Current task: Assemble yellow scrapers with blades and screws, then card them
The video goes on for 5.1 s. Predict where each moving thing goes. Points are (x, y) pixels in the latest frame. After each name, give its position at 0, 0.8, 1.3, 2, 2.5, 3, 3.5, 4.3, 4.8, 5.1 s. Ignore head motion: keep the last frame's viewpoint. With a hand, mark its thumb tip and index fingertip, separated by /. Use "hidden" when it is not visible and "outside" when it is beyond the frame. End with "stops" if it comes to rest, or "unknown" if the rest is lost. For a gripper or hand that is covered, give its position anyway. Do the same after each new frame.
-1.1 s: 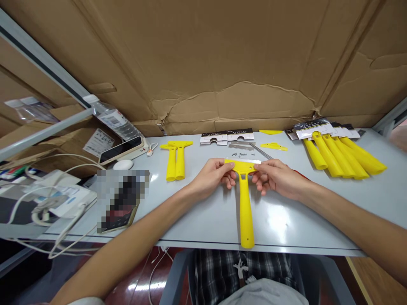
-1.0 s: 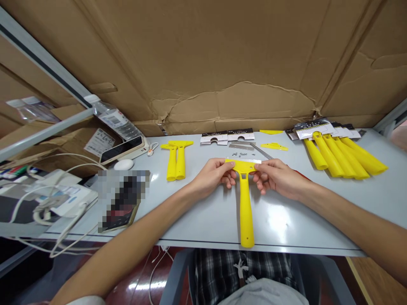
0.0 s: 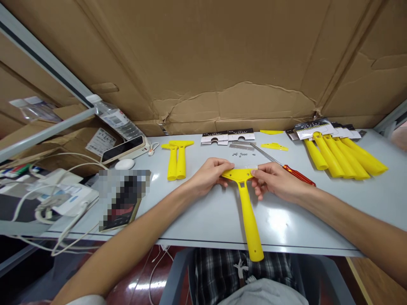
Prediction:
yellow scraper with blade: (247, 209) (248, 203) (250, 201) (255, 190) (256, 186) (258, 181) (259, 177) (258, 179) (255, 193) (253, 197)
left hand: (237, 165)/(235, 172) (236, 164)/(234, 159) (234, 167)/(232, 156) (223, 156)/(220, 149) (212, 159)/(217, 158) (207, 172)/(212, 171) (231, 159)/(235, 159) (237, 152)/(235, 155) (230, 158)/(231, 160) (235, 167)/(236, 168)
right hand: (247, 173)/(252, 182) (249, 170)/(250, 177) (252, 168)/(252, 174) (259, 162)/(259, 166) (262, 159)/(262, 163) (265, 155)/(263, 159) (267, 152)/(266, 156) (265, 155)/(265, 159) (256, 165)/(258, 169) (253, 167)/(257, 172)

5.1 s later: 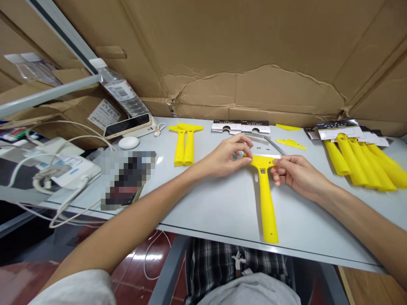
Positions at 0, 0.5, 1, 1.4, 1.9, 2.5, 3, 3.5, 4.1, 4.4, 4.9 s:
yellow scraper with blade: (266, 195) (266, 195) (265, 195) (265, 196) (265, 195) (266, 196) (259, 185) (249, 172) (255, 162) stops
left hand: (251, 160)/(251, 162) (250, 159)/(251, 161) (249, 160)/(254, 162) (251, 159)/(251, 153) (251, 158)/(250, 152) (250, 161)/(250, 152) (264, 157)/(252, 144) (260, 175)/(261, 138) (251, 167)/(260, 145) (248, 167)/(258, 148) (241, 168)/(254, 150)

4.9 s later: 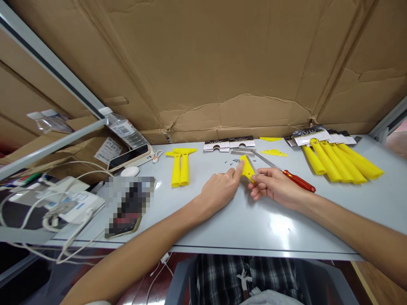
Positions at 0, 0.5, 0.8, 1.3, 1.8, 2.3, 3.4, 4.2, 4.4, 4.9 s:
yellow scraper with blade: (243, 173) (227, 175) (229, 180) (227, 178) (227, 180) (228, 181) (228, 182) (230, 183) (227, 179) (223, 175)
red-handled screwdriver: (284, 171) (284, 171) (284, 171) (284, 171) (284, 171) hidden hidden hidden hidden (275, 180)
small metal screw: hidden hidden hidden hidden hidden (261, 161) (254, 170) (254, 172) (250, 165) hidden
left hand: (231, 181)/(241, 163) (240, 172)/(238, 172) (243, 173)/(235, 176) (241, 170)/(234, 172) (241, 176)/(233, 178) (243, 178)/(235, 178) (243, 179)/(237, 178) (245, 181)/(239, 180) (240, 174)/(233, 174) (236, 168)/(229, 168)
right hand: (249, 177)/(252, 180) (260, 164)/(259, 165) (266, 168)/(258, 164) (270, 169)/(256, 167) (265, 168)/(263, 171) (264, 160)/(260, 161) (255, 170)/(256, 173) (256, 172)/(256, 173) (260, 165)/(260, 165) (266, 174)/(279, 174)

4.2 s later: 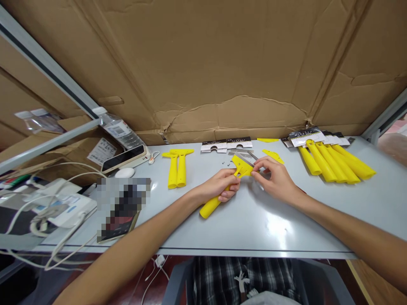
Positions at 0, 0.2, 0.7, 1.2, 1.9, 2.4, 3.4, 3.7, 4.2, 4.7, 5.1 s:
yellow scraper with blade: (227, 184) (225, 180) (221, 176) (220, 177) (216, 173) stops
red-handled screwdriver: hidden hidden (273, 180) (273, 157) (266, 147) (280, 142) stops
left hand: (242, 182)/(236, 181) (238, 175)/(231, 175) (234, 169)/(226, 169) (233, 168)/(226, 169) (227, 162)/(219, 163) stops
right hand: (253, 173)/(253, 173) (257, 165)/(257, 166) (263, 174)/(276, 174) (270, 159)/(273, 161) (271, 154)/(277, 145) (288, 138)/(300, 134) (291, 137)/(302, 133) stops

